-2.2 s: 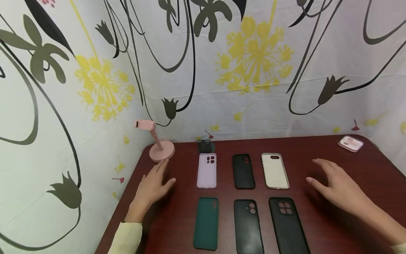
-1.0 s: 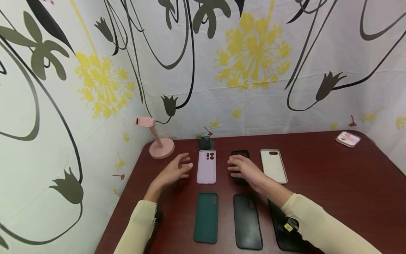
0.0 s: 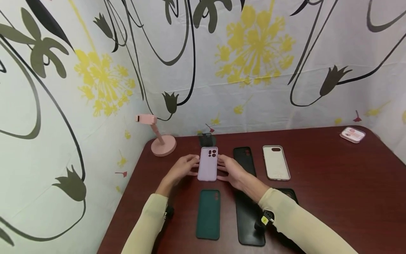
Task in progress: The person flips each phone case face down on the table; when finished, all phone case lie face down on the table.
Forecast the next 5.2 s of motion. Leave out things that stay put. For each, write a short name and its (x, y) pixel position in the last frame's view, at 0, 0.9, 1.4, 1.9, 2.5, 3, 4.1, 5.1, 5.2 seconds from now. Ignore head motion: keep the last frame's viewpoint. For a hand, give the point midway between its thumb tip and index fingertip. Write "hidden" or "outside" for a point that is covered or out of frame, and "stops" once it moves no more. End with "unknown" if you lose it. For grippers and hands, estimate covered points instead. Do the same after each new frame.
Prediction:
left hand: (202, 157) (206, 158) (208, 160) (211, 156) (212, 160) (211, 156) (203, 156) (206, 157) (207, 158)

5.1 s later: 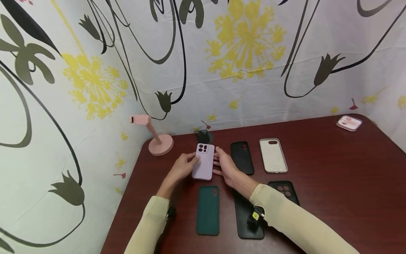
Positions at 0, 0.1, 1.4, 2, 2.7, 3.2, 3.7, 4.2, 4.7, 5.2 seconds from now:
left hand: (202, 155) (203, 156) (213, 148) (235, 148) (237, 149) (238, 150) (240, 151) (243, 153) (241, 153) (238, 152)
right hand: (219, 152) (217, 152) (231, 146) (252, 142) (252, 146) (253, 145) (253, 144) (249, 143) (247, 144) (246, 146)

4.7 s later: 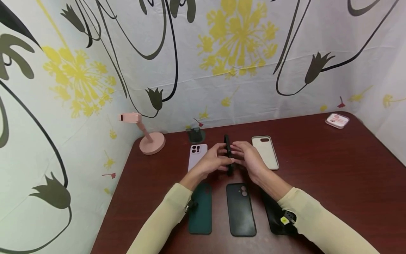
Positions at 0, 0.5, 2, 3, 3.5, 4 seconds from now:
left hand: (234, 151) (230, 151) (227, 153) (228, 153) (242, 145) (259, 141)
right hand: (240, 142) (238, 144) (244, 146) (244, 145) (257, 137) (281, 132)

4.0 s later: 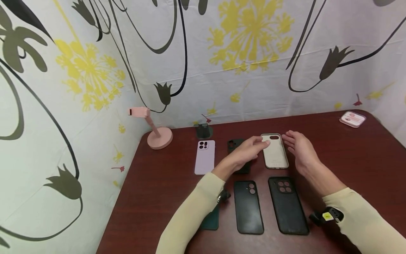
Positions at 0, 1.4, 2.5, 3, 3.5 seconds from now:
left hand: (269, 139) (278, 143) (275, 141) (268, 142) (268, 142)
right hand: (292, 130) (296, 133) (281, 132) (278, 134) (288, 135)

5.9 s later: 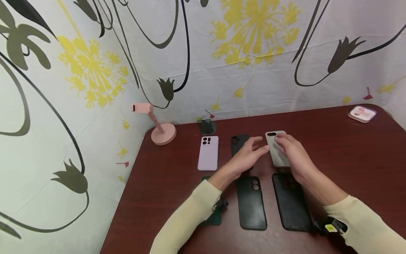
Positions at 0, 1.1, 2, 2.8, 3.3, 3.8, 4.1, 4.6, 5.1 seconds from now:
dark green phone case: (212, 202) (212, 202) (210, 199) (207, 195) (204, 194) (201, 193) (202, 193) stops
left hand: (268, 141) (215, 164) (209, 170) (214, 175) (212, 176) (210, 175) (208, 173) (208, 172) (203, 173)
right hand: (281, 134) (230, 176) (225, 178) (220, 174) (218, 174) (221, 177) stops

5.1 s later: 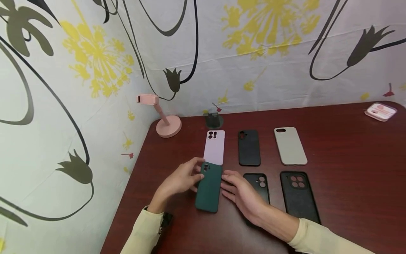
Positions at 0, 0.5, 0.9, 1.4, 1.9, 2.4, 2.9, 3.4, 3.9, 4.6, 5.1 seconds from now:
black phone case with two camera holes: (257, 199) (257, 199) (257, 199) (257, 199) (257, 199) (257, 199) (257, 200) (256, 194) (252, 192) (246, 189) (239, 187)
left hand: (209, 168) (208, 173) (208, 172) (208, 169) (212, 164) (239, 177) (251, 178) (249, 173) (249, 170) (253, 174) (246, 170)
right hand: (228, 173) (225, 178) (224, 176) (225, 175) (243, 171) (267, 168) (269, 178) (270, 172) (270, 170) (259, 170) (252, 171)

